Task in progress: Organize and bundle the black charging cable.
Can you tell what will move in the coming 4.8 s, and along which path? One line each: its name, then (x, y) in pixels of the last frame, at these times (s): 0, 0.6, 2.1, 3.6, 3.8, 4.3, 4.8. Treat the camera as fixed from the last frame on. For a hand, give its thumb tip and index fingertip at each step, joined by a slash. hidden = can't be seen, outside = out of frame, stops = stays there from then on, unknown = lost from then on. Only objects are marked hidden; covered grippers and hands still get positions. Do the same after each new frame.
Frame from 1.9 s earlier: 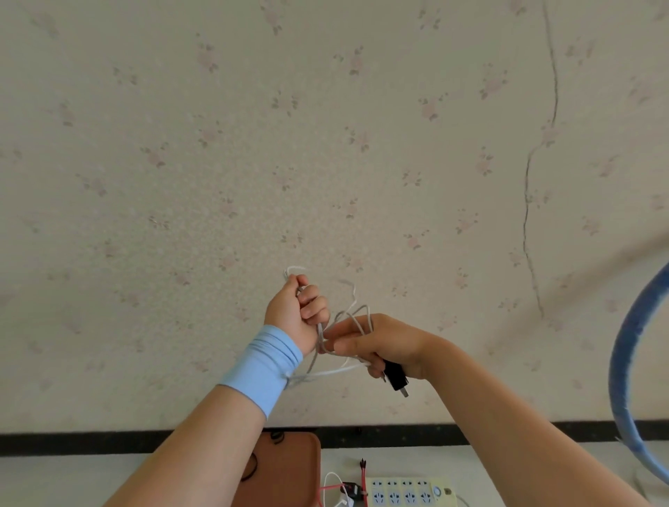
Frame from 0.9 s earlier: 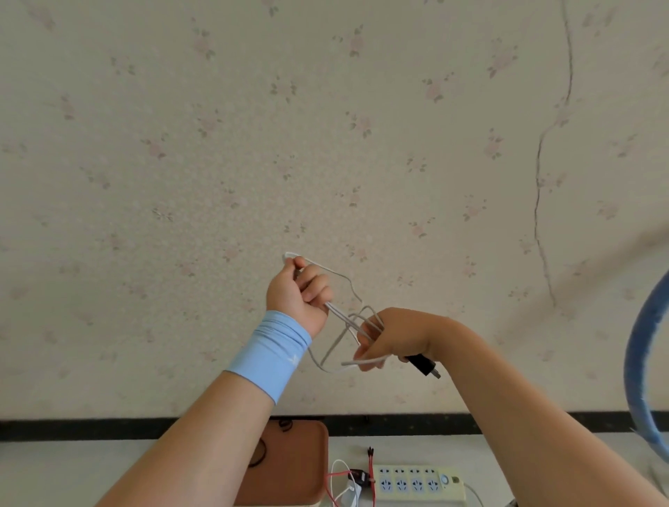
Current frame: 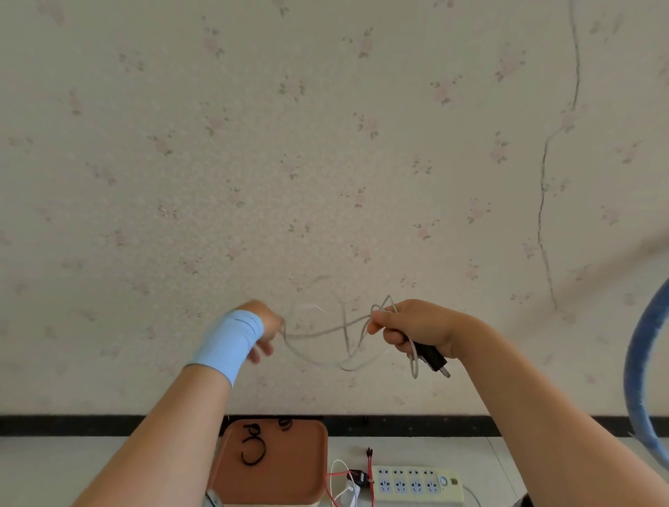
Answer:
grey-white cable with black plug: (361, 329) (354, 337) (370, 321) (345, 323) (343, 329) (343, 321) (354, 331)
left hand: (278, 320)/(271, 343) (372, 339)/(372, 321) (345, 269)/(347, 275) (302, 248)/(305, 278) (292, 246)/(299, 273) (287, 255)/(300, 274) (294, 248)/(298, 271)
right hand: (371, 313)/(370, 336) (356, 320)/(372, 339) (351, 294)/(353, 324) (316, 335)/(326, 366) (302, 359)/(333, 352) (330, 343)/(341, 343) (335, 353)/(344, 366)

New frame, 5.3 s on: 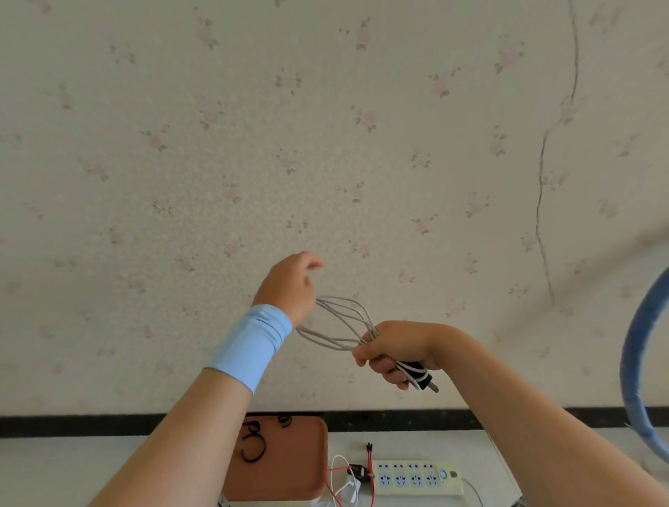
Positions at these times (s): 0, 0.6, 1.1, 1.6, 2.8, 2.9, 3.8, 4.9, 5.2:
grey-white cable with black plug: (366, 337) (353, 325) (350, 305) (366, 289) (366, 324) (360, 322) (343, 316) (272, 362) (254, 377)
left hand: (303, 274)/(320, 262) (352, 334)/(337, 344) (340, 284)/(333, 307) (350, 283)/(355, 300) (353, 286)/(353, 300) (353, 274)/(356, 281) (327, 258)/(348, 276) (289, 380)/(276, 379) (258, 389)/(252, 397)
right hand: (353, 354)/(363, 366) (357, 338)/(363, 348) (345, 326)/(352, 328) (364, 301)/(368, 316) (344, 345)/(347, 350) (341, 348)/(345, 351) (321, 343)/(335, 349) (266, 327)/(285, 346) (259, 347)/(265, 364)

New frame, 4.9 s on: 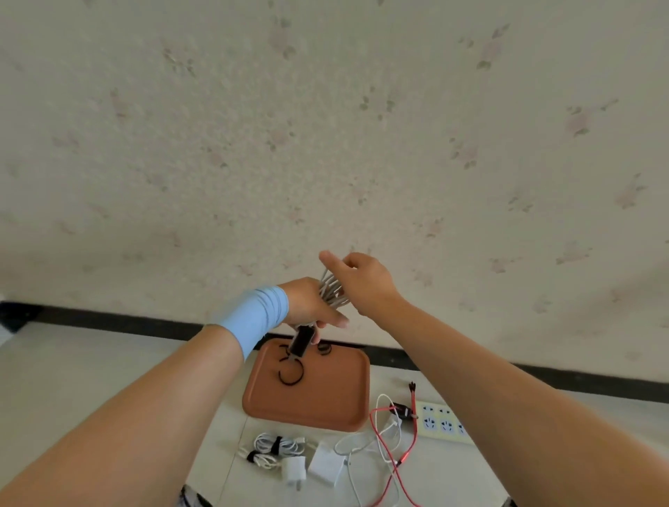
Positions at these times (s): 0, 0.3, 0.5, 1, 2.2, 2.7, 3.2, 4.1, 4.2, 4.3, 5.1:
grey-white cable with black plug: (326, 298) (299, 310) (269, 322) (277, 336) (313, 297) (396, 268) (380, 253) (363, 258) (365, 262) (380, 275) (408, 279)
black velcro cable tie: (324, 347) (324, 347) (324, 347) (320, 347) (357, 285) (419, 253) (431, 237) (412, 257) (433, 234) (439, 261) (443, 220)
left hand: (347, 323)/(330, 318) (304, 324)/(296, 332) (275, 336)/(264, 336) (283, 346)/(272, 353) (344, 282)/(346, 296) (437, 255)/(429, 265) (414, 228)/(415, 236) (389, 249)/(387, 258) (393, 261)/(374, 281) (407, 286)/(387, 301) (434, 289)/(432, 300)
right hand: (322, 253)/(344, 279) (307, 275)/(313, 297) (313, 308)/(317, 321) (336, 367)/(332, 367) (365, 303)/(361, 283) (430, 241)/(410, 239) (439, 230)/(449, 218) (419, 270)/(408, 288) (431, 243)/(428, 260) (414, 218)/(420, 251) (416, 247)/(440, 239)

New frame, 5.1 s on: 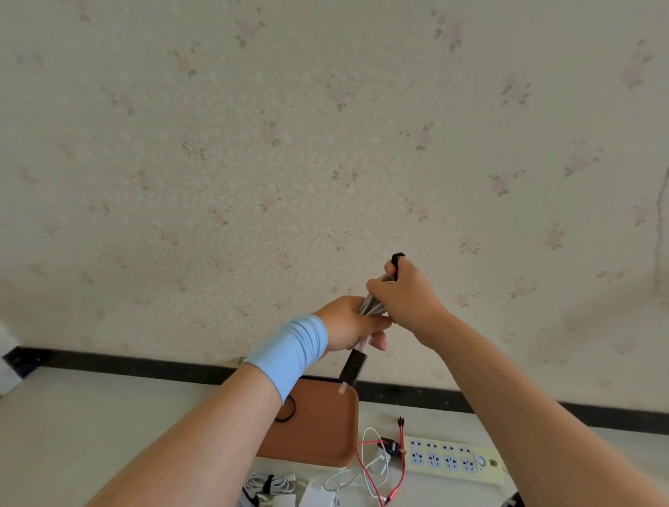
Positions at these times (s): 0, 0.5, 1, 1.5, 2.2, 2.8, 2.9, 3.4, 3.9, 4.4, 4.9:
grey-white cable with black plug: (368, 312) (350, 305) (349, 298) (346, 305) (349, 285) (352, 309) (350, 309) (361, 332) (345, 319) (353, 320) (338, 317)
black velcro cable tie: (396, 263) (348, 283) (341, 285) (344, 281) (348, 276) (343, 302) (342, 302) (352, 321) (346, 311) (355, 317) (335, 296)
left hand: (388, 319)/(388, 328) (366, 296)/(368, 307) (367, 297)/(360, 311) (359, 281)/(370, 303) (345, 261)/(355, 280) (350, 287)/(353, 306) (348, 288)/(353, 306) (362, 304)/(350, 321) (345, 292)/(339, 312) (348, 307)/(351, 318) (334, 284)/(337, 302)
right hand: (374, 285)/(390, 279) (356, 291)/(353, 291) (344, 284)/(350, 295) (351, 282)/(365, 297) (364, 299)/(360, 299) (368, 315)/(347, 310) (378, 307)/(348, 305) (354, 317)/(355, 316) (365, 300)/(354, 303) (365, 312)/(356, 316) (348, 299)/(347, 320)

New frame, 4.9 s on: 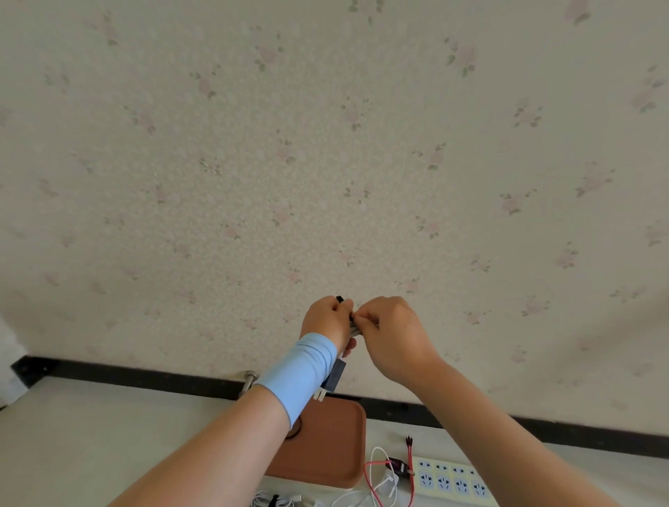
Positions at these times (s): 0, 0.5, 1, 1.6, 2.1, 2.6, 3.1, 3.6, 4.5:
grey-white cable with black plug: (350, 335) (365, 337) (358, 335) (354, 326) (355, 309) (358, 329) (365, 322) (356, 329) (290, 474)
black velcro cable tie: (348, 314) (369, 327) (359, 329) (354, 322) (359, 325) (364, 329) (365, 315) (353, 325) (281, 471)
left hand: (346, 301)/(349, 319) (374, 304)/(370, 323) (366, 318)/(363, 324) (365, 313)/(358, 314) (361, 322)/(352, 300) (363, 324)/(360, 296) (363, 314)/(363, 305) (353, 331)/(328, 289) (271, 463)/(279, 454)
right hand: (361, 317)/(359, 338) (372, 333)/(373, 330) (364, 334)/(371, 324) (359, 331)/(362, 317) (370, 301)/(371, 291) (380, 302)/(366, 300) (371, 307)/(367, 313) (353, 347)/(350, 346) (310, 476)/(301, 480)

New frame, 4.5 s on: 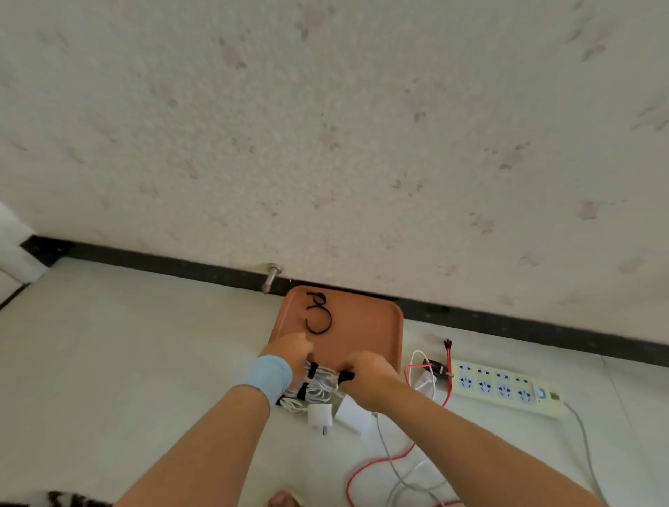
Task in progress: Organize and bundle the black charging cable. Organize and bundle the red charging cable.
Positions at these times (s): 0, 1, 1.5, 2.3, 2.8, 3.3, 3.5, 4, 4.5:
grey-white cable with black plug: (322, 375) (339, 416) (348, 438) (348, 438) hidden hidden hidden hidden hidden
red cable with black adapter: (436, 369) (436, 369) (431, 362) (534, 336) (554, 274) (565, 213) (560, 271) (560, 239) (551, 248)
white cable with small white charger: (422, 385) (422, 385) (422, 385) (509, 469) (524, 440) (529, 398) (540, 368) (505, 372) (501, 363)
left hand: (301, 362)/(310, 353) (420, 352)/(410, 344) (428, 341)/(428, 348) (543, 231)/(535, 249) (510, 229)/(532, 245) (512, 260)/(504, 277) (519, 174)/(534, 188) (510, 216)/(522, 214) (508, 200)/(513, 225)
right hand: (345, 379)/(334, 381) (451, 347)/(430, 341) (432, 355)/(427, 352) (523, 311)/(486, 313) (533, 203)/(520, 246) (622, 119)/(592, 129) (537, 199)/(521, 235) (552, 172)/(535, 191) (549, 192)/(530, 191)

